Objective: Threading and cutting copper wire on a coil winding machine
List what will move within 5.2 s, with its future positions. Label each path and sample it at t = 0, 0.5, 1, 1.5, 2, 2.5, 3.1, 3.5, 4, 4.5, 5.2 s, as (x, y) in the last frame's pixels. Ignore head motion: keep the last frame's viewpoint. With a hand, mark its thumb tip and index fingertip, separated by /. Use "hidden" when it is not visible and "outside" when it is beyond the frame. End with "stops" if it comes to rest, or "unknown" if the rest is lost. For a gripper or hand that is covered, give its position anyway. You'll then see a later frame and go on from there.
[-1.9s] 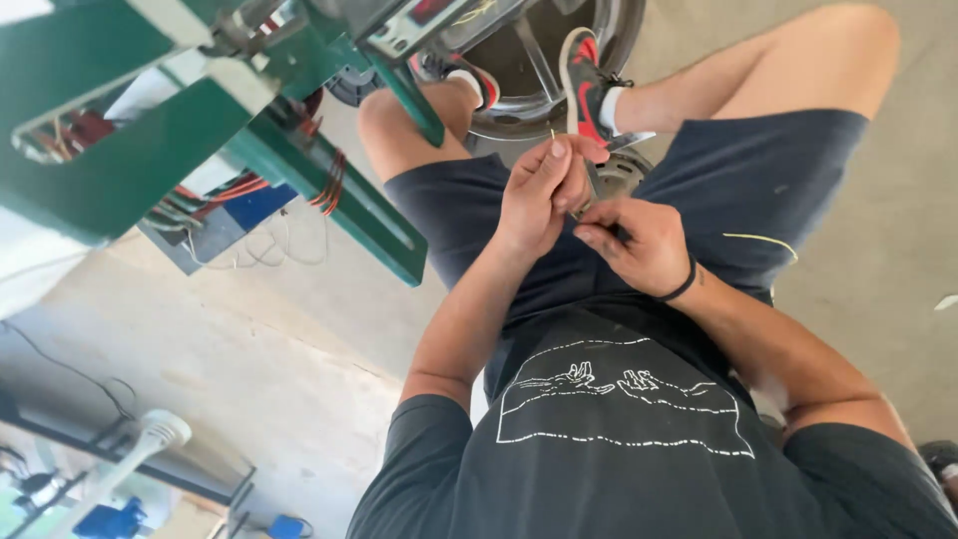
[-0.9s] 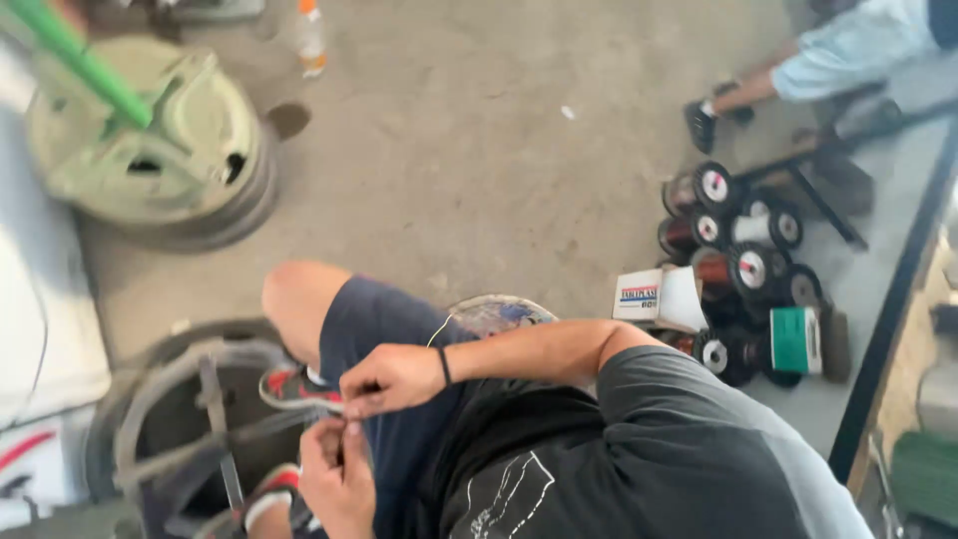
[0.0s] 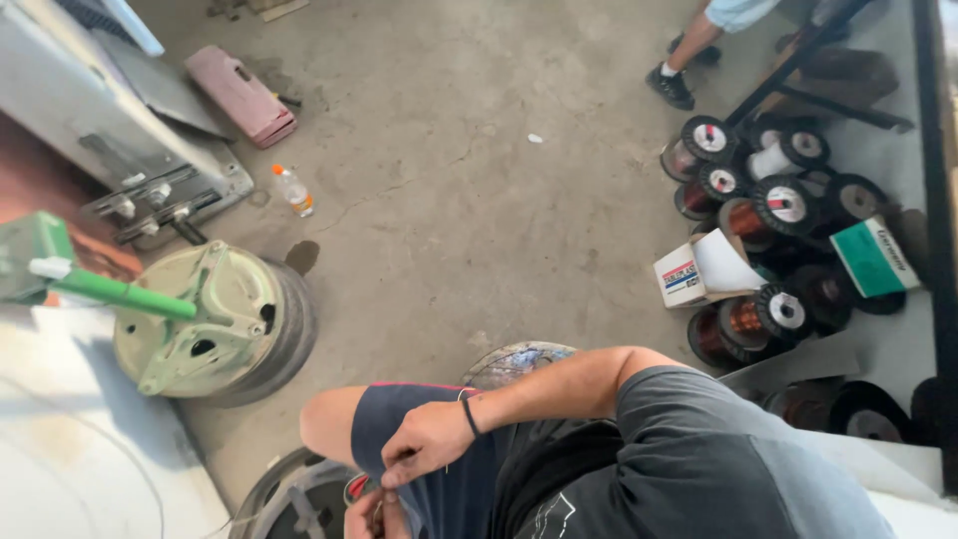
right hand: (388, 483)/(400, 478) (411, 457)/(391, 458) (375, 507)/(366, 502) outside outside outside outside (323, 493)/(326, 493) (357, 538)/(358, 538) (366, 429)/(366, 434) outside

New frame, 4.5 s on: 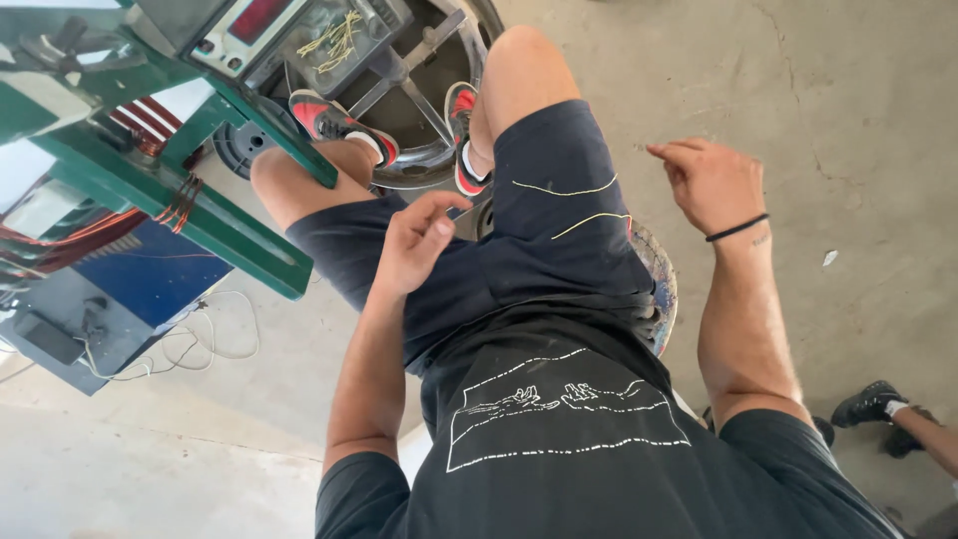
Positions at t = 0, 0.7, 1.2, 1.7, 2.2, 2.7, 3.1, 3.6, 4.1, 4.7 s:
short yellow tie string: hidden (359, 272) (308, 307) (327, 303) (311, 262) outside outside hidden hidden outside
left hand: (450, 219)/(468, 205) (278, 309)/(283, 279) (258, 353)/(270, 326) (263, 321)/(269, 307) (294, 284)/(295, 281) outside outside outside outside outside
right hand: (668, 162)/(653, 159) (397, 262)/(402, 257) (338, 320)/(319, 297) (359, 275)/(366, 265) (324, 253)/(342, 242) (94, 76)/(127, 90) (63, 107)/(39, 109) (75, 106)/(129, 111) (164, 100)/(190, 134) outside

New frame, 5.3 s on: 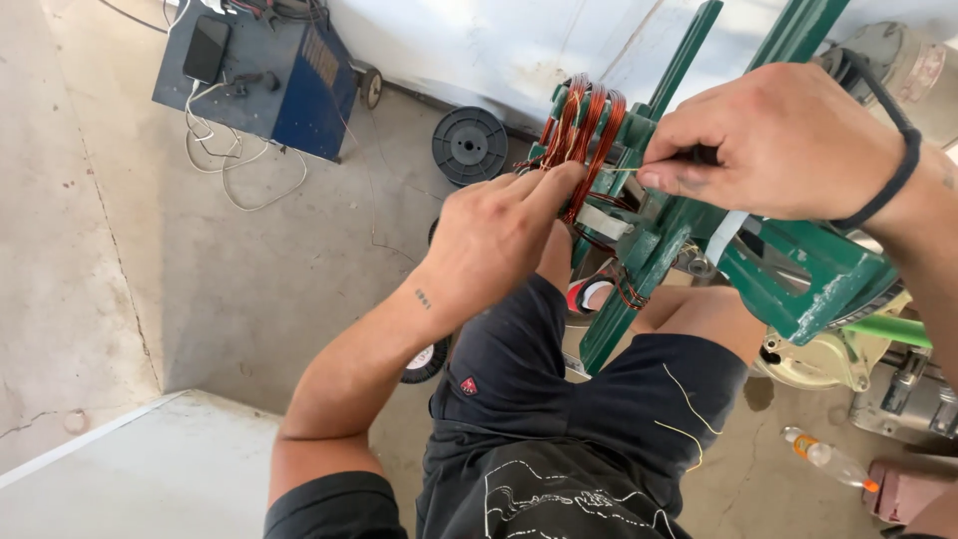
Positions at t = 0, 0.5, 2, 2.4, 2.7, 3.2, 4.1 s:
short yellow tie string: (615, 171) (616, 176) (576, 175) (583, 171) (578, 156) (580, 175) (585, 180)
left hand: (529, 212)/(571, 179) (614, 199)/(603, 200) (572, 183)/(592, 181) (598, 178)/(596, 184) (583, 199)/(574, 219) (559, 180)/(581, 201) (593, 171)/(592, 178)
right hand: (653, 173)/(665, 172) (651, 179)/(670, 181) (630, 157)/(601, 153) (633, 158)/(627, 152) (625, 94)/(649, 103) (624, 94)/(642, 102) (622, 184)/(615, 163)

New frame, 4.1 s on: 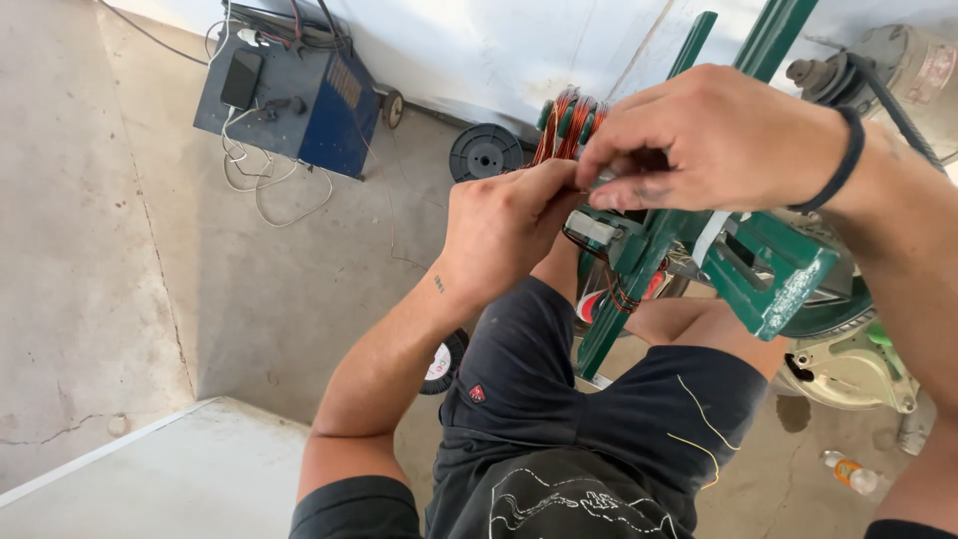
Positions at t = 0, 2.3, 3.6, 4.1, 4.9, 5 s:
short yellow tie string: (704, 416) (704, 416) (704, 416) (710, 437) (722, 428) hidden
short yellow tie string: (585, 192) (566, 167) hidden hidden hidden hidden
green winding frame with copper coils: (666, 225) (679, 163) (607, 248) (615, 259) stops
left hand: (573, 182)/(572, 189) (567, 278)/(562, 258) (590, 401)/(595, 371) (632, 428)/(643, 415) (703, 426)/(720, 408) (698, 422)/(709, 406)
right hand: (601, 194)/(594, 174) (890, 361)/(879, 349) (766, 444)/(761, 433) (721, 452)/(731, 445) (691, 433)/(707, 436) (673, 428)/(688, 430)

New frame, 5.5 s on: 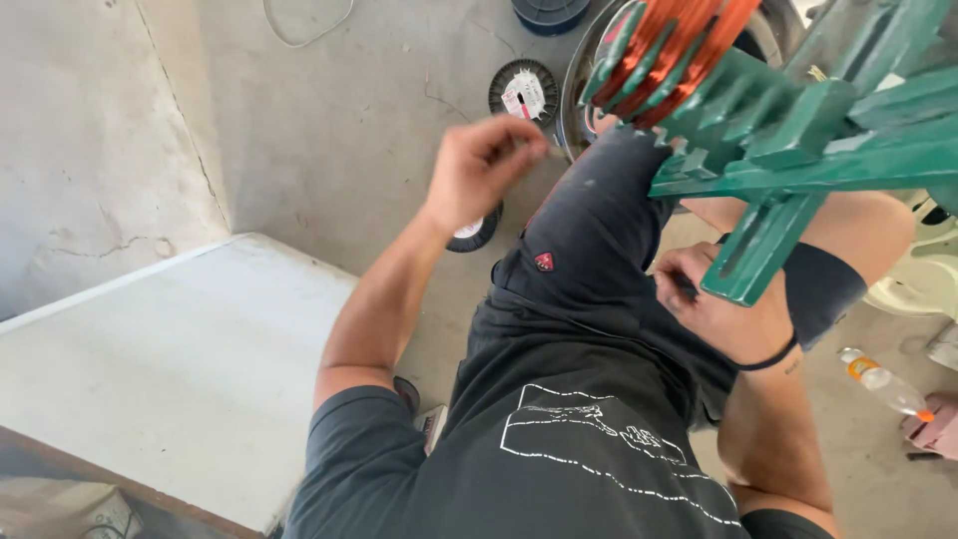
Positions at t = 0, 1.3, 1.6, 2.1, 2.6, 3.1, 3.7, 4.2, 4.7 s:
short yellow tie string: hidden (587, 90) (557, 80) (565, 93) (554, 98) (539, 112) (569, 80) (560, 93) (553, 90)
left hand: (551, 154)/(548, 152) (576, 63)/(579, 68) (539, 140)/(541, 143) (580, 147)/(612, 132) (530, 133)/(576, 130) (536, 137)/(569, 131) (543, 66)/(548, 60) (557, 123)/(575, 98) (571, 141)/(597, 129)
right hand: (662, 273)/(665, 270) (616, 88)/(635, 114) (648, 118)/(674, 148) (586, 161)/(623, 162) (610, 93)/(628, 113) (586, 86)/(589, 86) (626, 163)/(704, 169) (627, 138)/(680, 150) (568, 172)/(608, 145)

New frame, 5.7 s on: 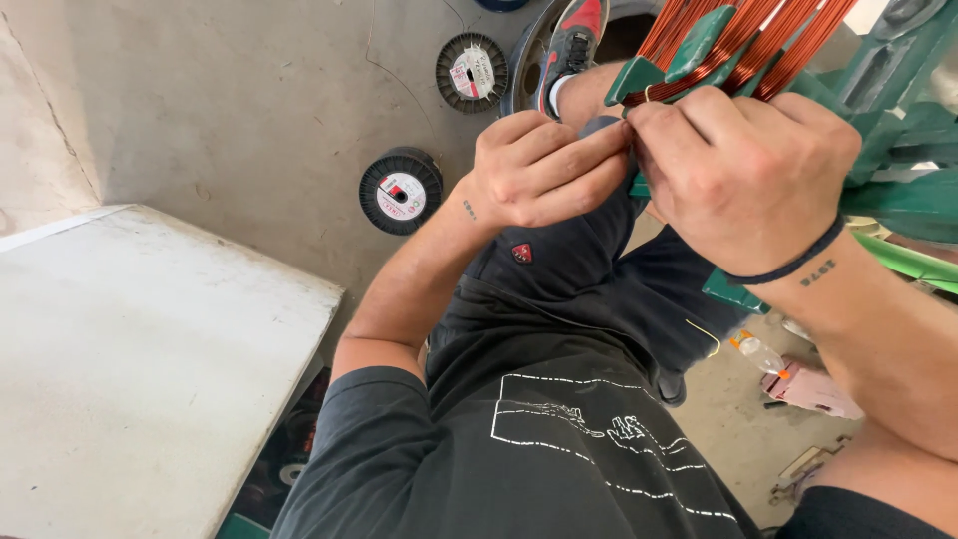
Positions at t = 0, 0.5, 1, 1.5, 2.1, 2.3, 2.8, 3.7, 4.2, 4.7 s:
short yellow tie string: (707, 332) (707, 332) (707, 332) (673, 341) (695, 331) (706, 301) (691, 234) (712, 264) stops
short yellow tie string: (644, 99) (648, 109) (610, 117) (519, 81) hidden hidden hidden hidden hidden hidden
left hand: (610, 147)/(622, 155) (605, 97)/(596, 100) (585, 167)/(575, 158) (672, 326)/(670, 321) (673, 310)/(673, 305) (703, 293)/(711, 289) (714, 208)/(704, 205) (726, 260)/(717, 262) (724, 257)/(719, 256) (714, 241)/(702, 257)
right hand: (659, 110)/(651, 119) (718, 155)/(718, 176) (770, 316)/(774, 316) (682, 355)/(691, 350) (696, 346)/(710, 342) (698, 311)/(710, 311) (649, 296)/(657, 294) (722, 264)/(716, 266) (737, 262)/(714, 263) (756, 264)/(730, 252)

